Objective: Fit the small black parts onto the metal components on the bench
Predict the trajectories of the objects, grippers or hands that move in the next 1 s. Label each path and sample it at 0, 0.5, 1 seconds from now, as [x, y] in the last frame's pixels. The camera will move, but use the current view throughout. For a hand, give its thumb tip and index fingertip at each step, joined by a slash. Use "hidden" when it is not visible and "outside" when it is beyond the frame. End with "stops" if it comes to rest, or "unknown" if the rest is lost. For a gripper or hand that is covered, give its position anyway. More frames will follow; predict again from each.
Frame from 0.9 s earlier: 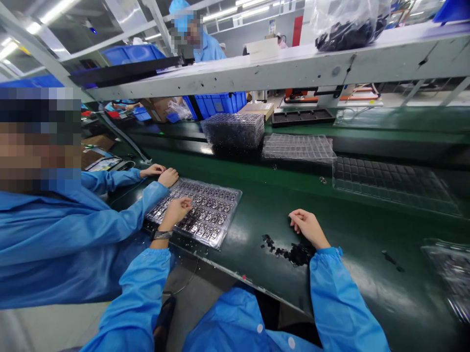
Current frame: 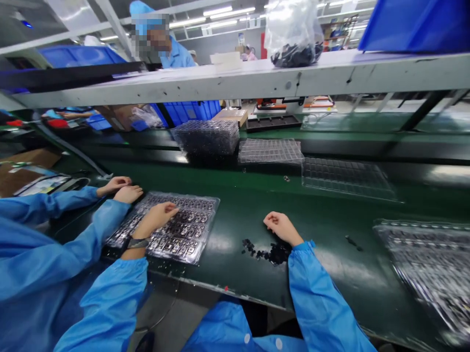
empty clear plastic tray: [346, 178] [346, 178] [354, 170]
left hand: [181, 210]/[176, 208] [262, 190]/[259, 189] [317, 174]/[312, 173]
right hand: [263, 222]/[265, 224] [263, 253]/[264, 248] [260, 234]/[268, 237]

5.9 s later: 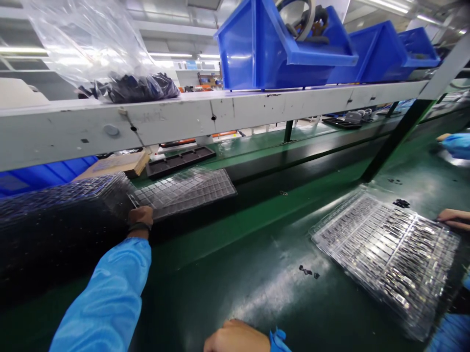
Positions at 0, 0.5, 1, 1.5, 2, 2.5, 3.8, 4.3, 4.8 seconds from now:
small silver metal component: [283, 193] [283, 193] [283, 193] [283, 193] [283, 193] [283, 193] [283, 193] [283, 193] [216, 223]
empty clear plastic tray: hidden [174, 170] [193, 190] [189, 190] [190, 191] [194, 189] stops
short stack of clear plastic trays: [185, 194] [185, 194] [185, 194] [186, 194] [190, 193] [193, 192] stops

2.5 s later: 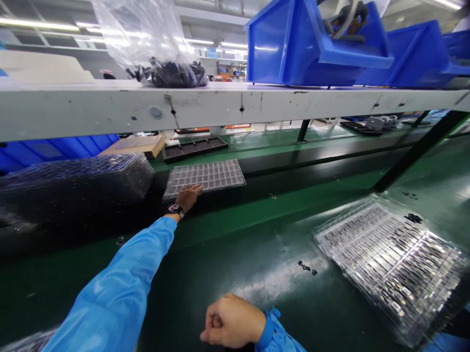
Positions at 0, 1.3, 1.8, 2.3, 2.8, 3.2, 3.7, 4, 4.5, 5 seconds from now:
small silver metal component: [272, 196] [272, 196] [272, 196] [245, 198] [237, 195] [165, 256] [201, 273] [213, 279] [220, 284] [219, 286]
small black plastic part: hidden hidden hidden hidden hidden hidden [211, 324] [209, 300] [213, 298] [213, 297]
left hand: [199, 194]/[203, 191] [199, 194]/[200, 192] [217, 196]/[217, 192] [258, 198]/[253, 197] [233, 198]/[233, 195] [158, 265]/[161, 259] [188, 293]/[190, 280] [202, 297]/[203, 285] [213, 299]/[213, 289] [211, 302]/[213, 290]
right hand: [201, 346]/[210, 341] [201, 349]/[211, 341] outside/[210, 346] unknown

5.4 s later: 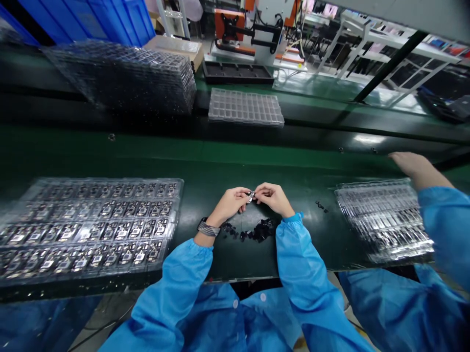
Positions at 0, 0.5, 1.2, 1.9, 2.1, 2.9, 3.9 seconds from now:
small silver metal component: [251, 196] [251, 197] [253, 198] [252, 194] [254, 193] [67, 228] hidden
left hand: [252, 199]/[252, 195] [252, 200]/[252, 195] [253, 200]/[254, 194] [254, 197]/[254, 192] [254, 196]/[253, 190] [87, 222]/[69, 225] [121, 196]/[118, 196]
right hand: [254, 196]/[255, 194] [254, 197]/[256, 195] [255, 196]/[257, 191] [251, 191]/[255, 195] [254, 187]/[255, 197] [252, 193]/[255, 199] [245, 216]/[242, 216]

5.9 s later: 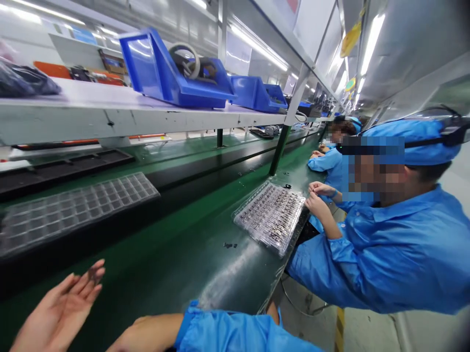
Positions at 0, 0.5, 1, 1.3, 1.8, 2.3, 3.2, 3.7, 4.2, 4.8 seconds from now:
small silver metal component: [95, 275] [93, 324] [80, 325] [102, 315] [112, 314] [94, 323] [117, 316] [112, 318] [124, 313] [129, 310]
small black plastic part: hidden hidden [129, 300] [133, 299] [134, 304] [135, 306] [127, 314] [124, 320] [129, 311] [132, 305]
left hand: [87, 276]/[90, 269] [93, 325]/[93, 311] [98, 318]/[97, 313] [106, 313]/[114, 313] [113, 319]/[110, 301] [95, 325]/[104, 310] [111, 319]/[117, 309] [104, 319]/[101, 319] [120, 314]/[117, 323] [130, 314]/[126, 325]

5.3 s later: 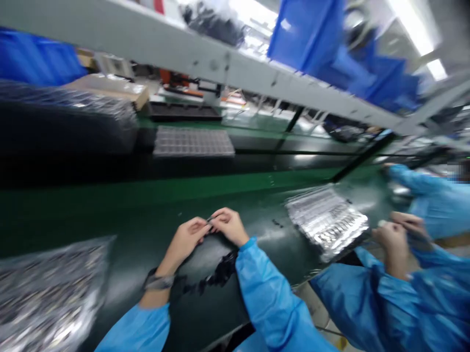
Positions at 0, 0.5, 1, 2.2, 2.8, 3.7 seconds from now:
small silver metal component: [209, 223] [210, 218] [213, 218] outside [92, 258] [91, 252]
left hand: [214, 226]/[208, 229] [212, 224]/[207, 224] [214, 223]/[209, 227] [10, 314]/[3, 298] [93, 260]/[63, 261] [91, 259]/[92, 264]
right hand: [210, 221]/[214, 218] [209, 221]/[212, 221] [224, 207]/[216, 217] [210, 224]/[213, 226] stops

